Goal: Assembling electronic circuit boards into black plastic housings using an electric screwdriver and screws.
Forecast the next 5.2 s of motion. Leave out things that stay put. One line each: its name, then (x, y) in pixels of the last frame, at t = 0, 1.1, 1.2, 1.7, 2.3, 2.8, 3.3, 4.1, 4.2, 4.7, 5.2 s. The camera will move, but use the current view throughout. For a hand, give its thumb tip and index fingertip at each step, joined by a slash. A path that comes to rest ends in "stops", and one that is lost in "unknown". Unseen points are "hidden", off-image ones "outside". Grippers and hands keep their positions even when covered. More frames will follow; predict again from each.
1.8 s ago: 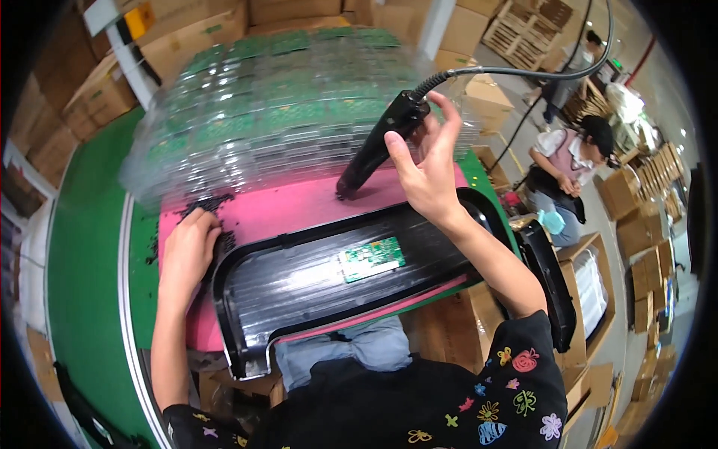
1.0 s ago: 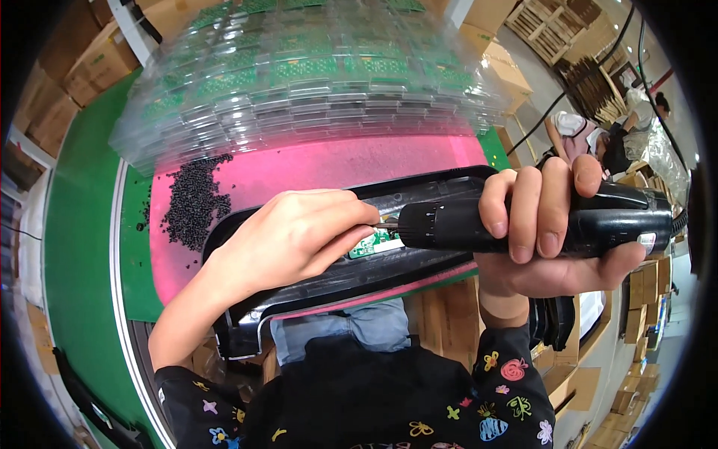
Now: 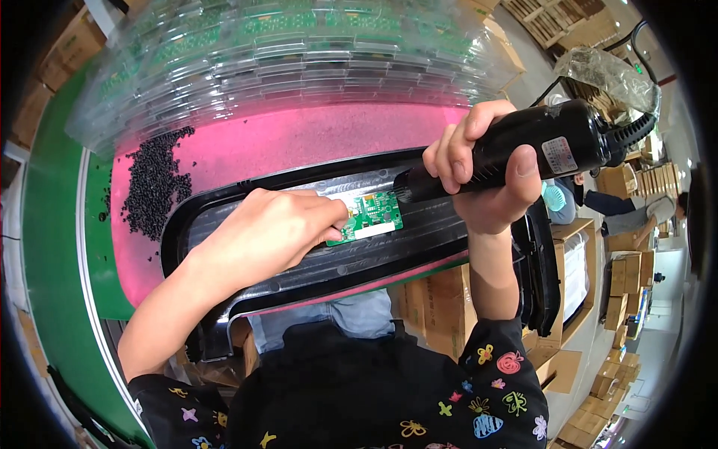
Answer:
black electric screwdriver: (510, 152) (512, 226) (513, 230) (497, 221) (456, 185) (483, 214) (476, 198) (507, 242) (505, 244) (497, 249) (462, 177)
few small black screws: hidden (354, 227) (354, 223) hidden hidden hidden hidden (347, 222) (339, 227) (350, 227) hidden
left hand: (335, 240)/(334, 224) (347, 237)/(345, 228) (344, 235)/(342, 227) (330, 218)/(336, 204) (314, 199)/(317, 182) (312, 206)/(327, 196) (328, 204)/(324, 193) (342, 244)/(332, 218) (342, 249)/(330, 222) (339, 239)/(336, 223) (302, 172)/(308, 165)
right hand: (535, 150)/(467, 126) (648, 273)/(598, 199) (646, 289)/(604, 206) (625, 304)/(559, 201) (590, 219)/(458, 140) (628, 256)/(547, 173) (532, 226)/(441, 167) (628, 312)/(594, 226) (626, 318)/(593, 229) (622, 327)/(585, 229) (563, 205)/(432, 137)

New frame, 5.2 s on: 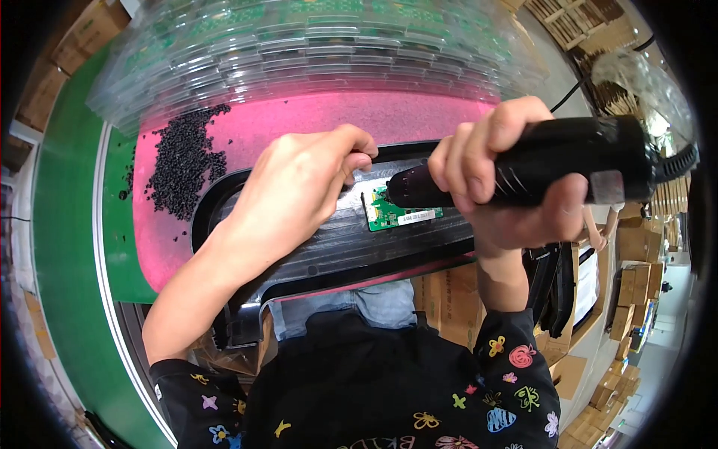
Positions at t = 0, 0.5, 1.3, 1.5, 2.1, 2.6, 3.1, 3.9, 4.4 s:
black electric screwdriver: (527, 166) (495, 122) (547, 215) (543, 218) (507, 196) (532, 218) (564, 222) (552, 178) (506, 114)
left hand: (351, 154)/(358, 148) (358, 177)/(351, 172) (384, 207)/(388, 195) (379, 203)/(378, 197) (376, 173)/(358, 172) (366, 218)/(363, 198) (380, 218)/(390, 188) (357, 234)/(376, 187) (217, 181)/(183, 205)
right hand: (608, 197)/(500, 128) (475, 132)/(414, 113) (654, 291)/(603, 189) (636, 284)/(567, 190) (494, 266)/(425, 185) (621, 303)/(548, 182) (639, 295)/(597, 195) (575, 207)/(510, 157) (553, 107)/(529, 104)

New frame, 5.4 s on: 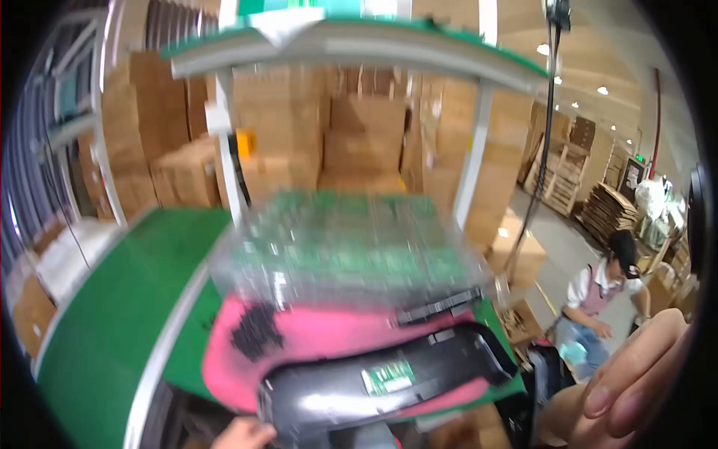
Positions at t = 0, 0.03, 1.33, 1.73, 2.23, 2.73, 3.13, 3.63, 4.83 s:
black plastic housing: (376, 384) (384, 389) (94, 355) (102, 363) stops
black plastic housing: hidden hidden (550, 402) (583, 368) (412, 377) (384, 379) stops
green circuit board: (388, 377) (391, 382) (91, 357) (96, 361) stops
green circuit board: hidden hidden (389, 199) (389, 199) (389, 199) (389, 199) (370, 188) (416, 305) (403, 366)
left hand: (274, 429)/(275, 426) (272, 428)/(279, 427) (112, 362)/(116, 355) (171, 349)/(182, 345) (356, 356)/(355, 342) (344, 349)/(340, 339) (342, 350)/(338, 342) (376, 335)/(370, 291) (381, 379)/(384, 352)

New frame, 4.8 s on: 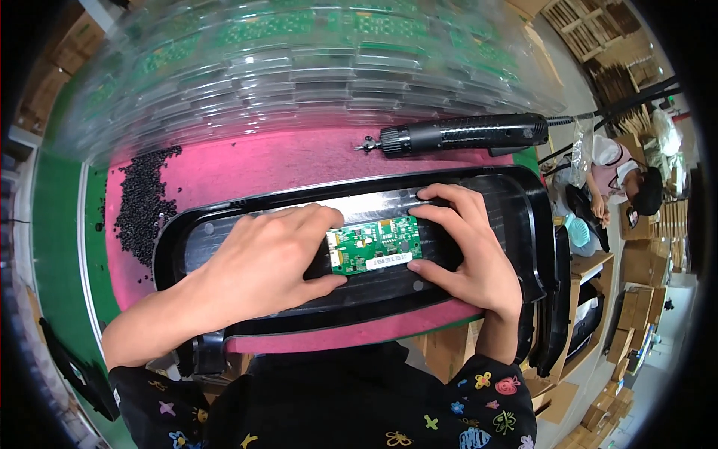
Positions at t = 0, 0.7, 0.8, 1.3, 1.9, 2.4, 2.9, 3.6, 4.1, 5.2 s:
black electric screwdriver: (462, 135) (483, 135) (483, 138) (466, 92) (541, 256) (514, 294) (559, 210) (547, 195) (526, 281) (497, 290)
left hand: (335, 276)/(337, 226) (190, 191)/(182, 181) (188, 190)/(180, 181) (216, 176)/(209, 162) (341, 259)/(342, 239) (328, 257)/(345, 249) (325, 239)/(309, 240) (332, 285)/(322, 262) (337, 276)/(337, 258) (331, 262)/(343, 250)
right hand: (422, 265)/(422, 214) (545, 149)/(557, 116) (536, 133)/(549, 114) (501, 67)/(471, 33) (670, 294)/(645, 240) (622, 373)/(603, 299) (628, 223)/(566, 171) (561, 229)/(505, 173) (640, 342)/(625, 272) (621, 361)/(598, 286)

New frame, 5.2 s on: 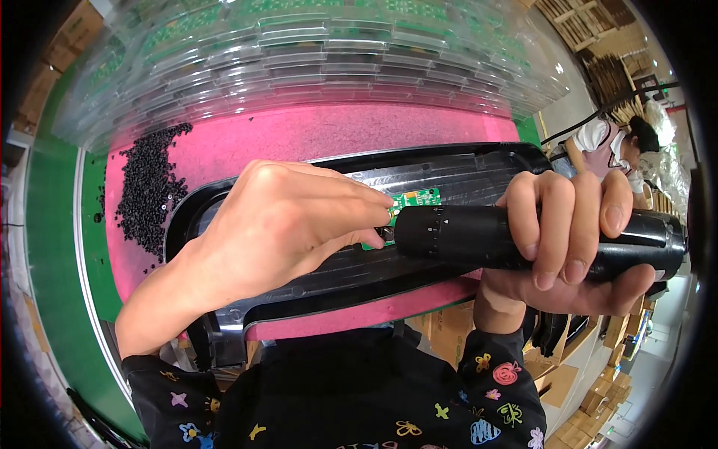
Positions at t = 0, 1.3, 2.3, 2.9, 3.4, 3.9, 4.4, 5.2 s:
black electric screwdriver: (536, 239) (521, 158) (517, 160) (531, 236) (521, 250) (514, 241) (514, 260) (572, 227)
left hand: (357, 232)/(372, 217) (325, 213)/(324, 204) (334, 214)/(326, 204) (364, 233)/(360, 217) (341, 204)/(359, 185) (336, 205)/(332, 193) (348, 229)/(341, 214) (376, 260)/(373, 117)
right hand: (650, 293)/(624, 223) (434, 179)/(449, 96) (460, 151)/(460, 109) (630, 271)/(608, 201) (513, 331)/(512, 216) (409, 343)/(435, 226) (554, 353)/(554, 238) (602, 235)/(586, 173)

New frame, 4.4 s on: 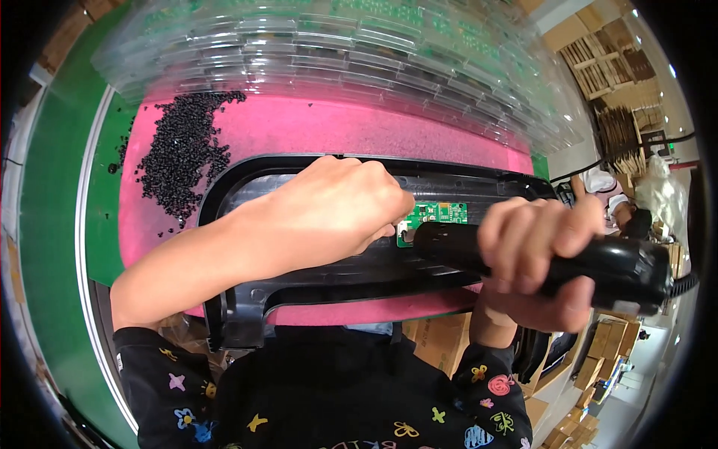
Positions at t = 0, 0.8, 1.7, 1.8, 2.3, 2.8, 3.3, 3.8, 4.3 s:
black electric screwdriver: (538, 260) (577, 246) (571, 236) (569, 239) (516, 154) (492, 136) (466, 119) stops
black plastic housing: (381, 238) (381, 238) (381, 238) (381, 238) (385, 233) (386, 146) (16, 263) (52, 243) (52, 243)
black plastic housing: hidden hidden hidden hidden hidden hidden (542, 312) (532, 307) (560, 304)
green circuit board: (432, 220) (432, 220) (432, 220) (432, 220) (411, 218) (312, 169) hidden hidden hidden
left hand: (386, 225)/(381, 210) (432, 249)/(442, 129) (379, 148)/(416, 88) (379, 128)/(413, 61) (270, 181)/(263, 161) (97, 285)/(84, 276) (33, 339)/(33, 322) (33, 293)/(33, 284) (15, 236)/(14, 191)
right hand: (582, 314)/(580, 235) (604, 247)/(594, 202) (593, 230)/(574, 191) (598, 235)/(577, 195) (573, 153)/(553, 136) (620, 323)/(645, 311) (576, 320)/(593, 327) (511, 305)/(524, 307) (556, 322)/(557, 326)

